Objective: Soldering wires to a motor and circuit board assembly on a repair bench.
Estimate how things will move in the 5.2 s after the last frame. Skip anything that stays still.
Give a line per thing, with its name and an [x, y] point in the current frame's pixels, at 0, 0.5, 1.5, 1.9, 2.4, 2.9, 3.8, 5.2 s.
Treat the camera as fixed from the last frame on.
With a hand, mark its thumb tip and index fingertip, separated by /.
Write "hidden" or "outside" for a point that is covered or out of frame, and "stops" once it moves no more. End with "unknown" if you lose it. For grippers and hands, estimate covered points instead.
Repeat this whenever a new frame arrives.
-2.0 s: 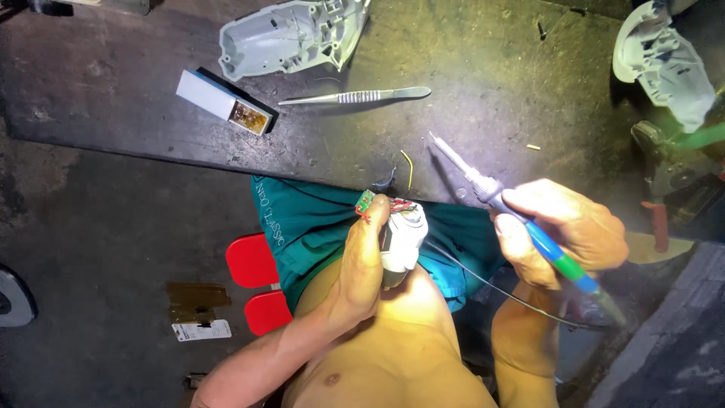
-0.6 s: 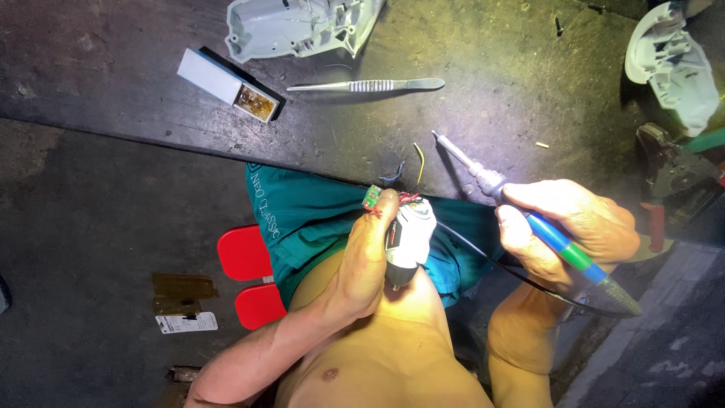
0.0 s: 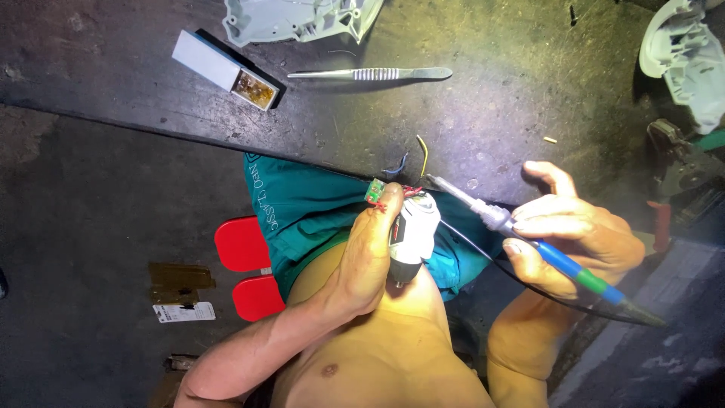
blue and green soldering iron: [535, 245] [536, 254] [529, 249] [527, 248] [526, 248] [525, 245] [531, 245] [617, 203]
white drill motor and circuit board assembly: [412, 232] [414, 240] [413, 237] [413, 236] [413, 236] [413, 235] [412, 235] [522, 165]
thin yellow wire: [425, 155] [422, 160] [418, 157] [418, 155] [416, 156] [424, 158] [420, 156] [417, 173]
left hand: [393, 185]/[423, 240] [390, 189]/[428, 224] [393, 185]/[424, 238] [395, 184]/[425, 231] [393, 185]/[420, 236] [393, 184]/[422, 242] [393, 183]/[426, 242] [516, 183]/[498, 147]
right hand: [507, 242]/[523, 231] [511, 254]/[524, 243] [496, 246]/[510, 238] [494, 249]/[505, 238] [495, 252]/[502, 239] [493, 246]/[503, 236] [501, 245]/[516, 234] [629, 237]/[625, 215]

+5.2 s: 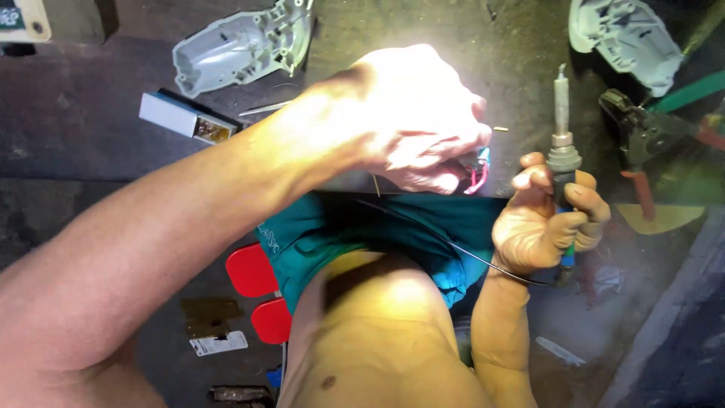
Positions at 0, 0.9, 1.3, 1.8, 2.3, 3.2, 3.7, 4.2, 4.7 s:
blue and green soldering iron: [563, 181] [547, 147] [505, 137] [530, 153] [530, 162] [531, 187] [505, 279] [504, 242] [473, 227]
white drill motor and circuit board assembly: [467, 159] [393, 97] [430, 84] [434, 96] stops
thin yellow wire: [376, 185] [376, 185] [376, 185] [376, 185] [361, 169] [368, 196] [373, 150] [373, 153] [381, 149]
left hand: [465, 177]/[446, 145] [337, 172]/[335, 160] [437, 106]/[459, 68] [322, 125]/[326, 117] [341, 195]/[360, 178] [342, 187]/[348, 190] [347, 153]/[346, 152] [344, 151]/[342, 155] [350, 146]/[341, 149]
right hand: [578, 213]/[573, 192] [512, 187]/[553, 161] [459, 177]/[506, 144] [485, 194]/[533, 165] [493, 204]/[533, 178] [503, 228]/[531, 206] [474, 293]/[508, 276] [469, 255]/[505, 216] [442, 211]/[463, 192]

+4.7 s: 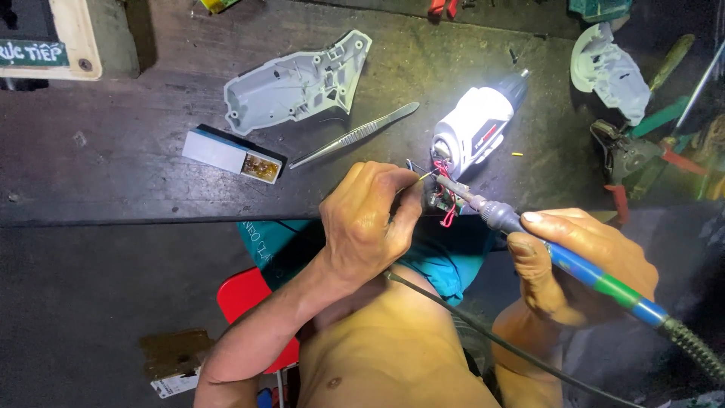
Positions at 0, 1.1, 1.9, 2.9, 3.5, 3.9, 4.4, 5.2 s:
left hand: [414, 178]/[411, 182] [407, 175]/[403, 179] [397, 174]/[406, 179] [395, 175]/[406, 181] [405, 174]/[407, 179] [408, 174]/[407, 182] [403, 175]/[404, 188] [402, 175]/[402, 187]
right hand: [518, 236]/[531, 218] [510, 230]/[526, 218] [511, 232]/[528, 219] [511, 229]/[528, 219] [510, 231]/[529, 219] [516, 240]/[531, 229] [523, 248]/[540, 232] [520, 235]/[531, 220]

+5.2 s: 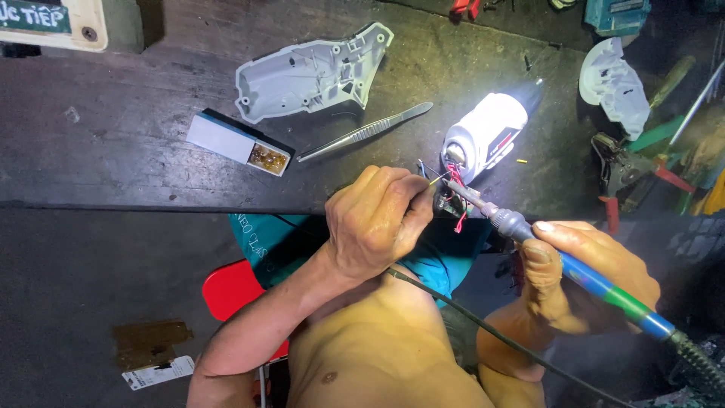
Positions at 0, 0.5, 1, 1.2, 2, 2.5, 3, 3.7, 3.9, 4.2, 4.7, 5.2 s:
blue and green soldering iron: [557, 257] [552, 254] [554, 253] [554, 253] [567, 262] [661, 258] [588, 193] [586, 185] stops
thin yellow wire: [435, 179] [433, 180] [435, 179] [435, 179] [437, 177] [440, 176] [446, 169] [446, 162] stops
left hand: [418, 176]/[418, 187] [421, 175]/[417, 185] [421, 176]/[418, 186] [419, 176]/[419, 186] [419, 174]/[421, 186] [426, 174]/[423, 184] [438, 172]/[431, 176] [434, 161]/[430, 170] stops
right hand: [533, 243]/[544, 228] [530, 236]/[542, 222] [529, 236]/[542, 222] [530, 235]/[542, 222] [544, 248]/[556, 234] [642, 290]/[669, 277] [561, 199]/[590, 191] [562, 195]/[586, 182] stops

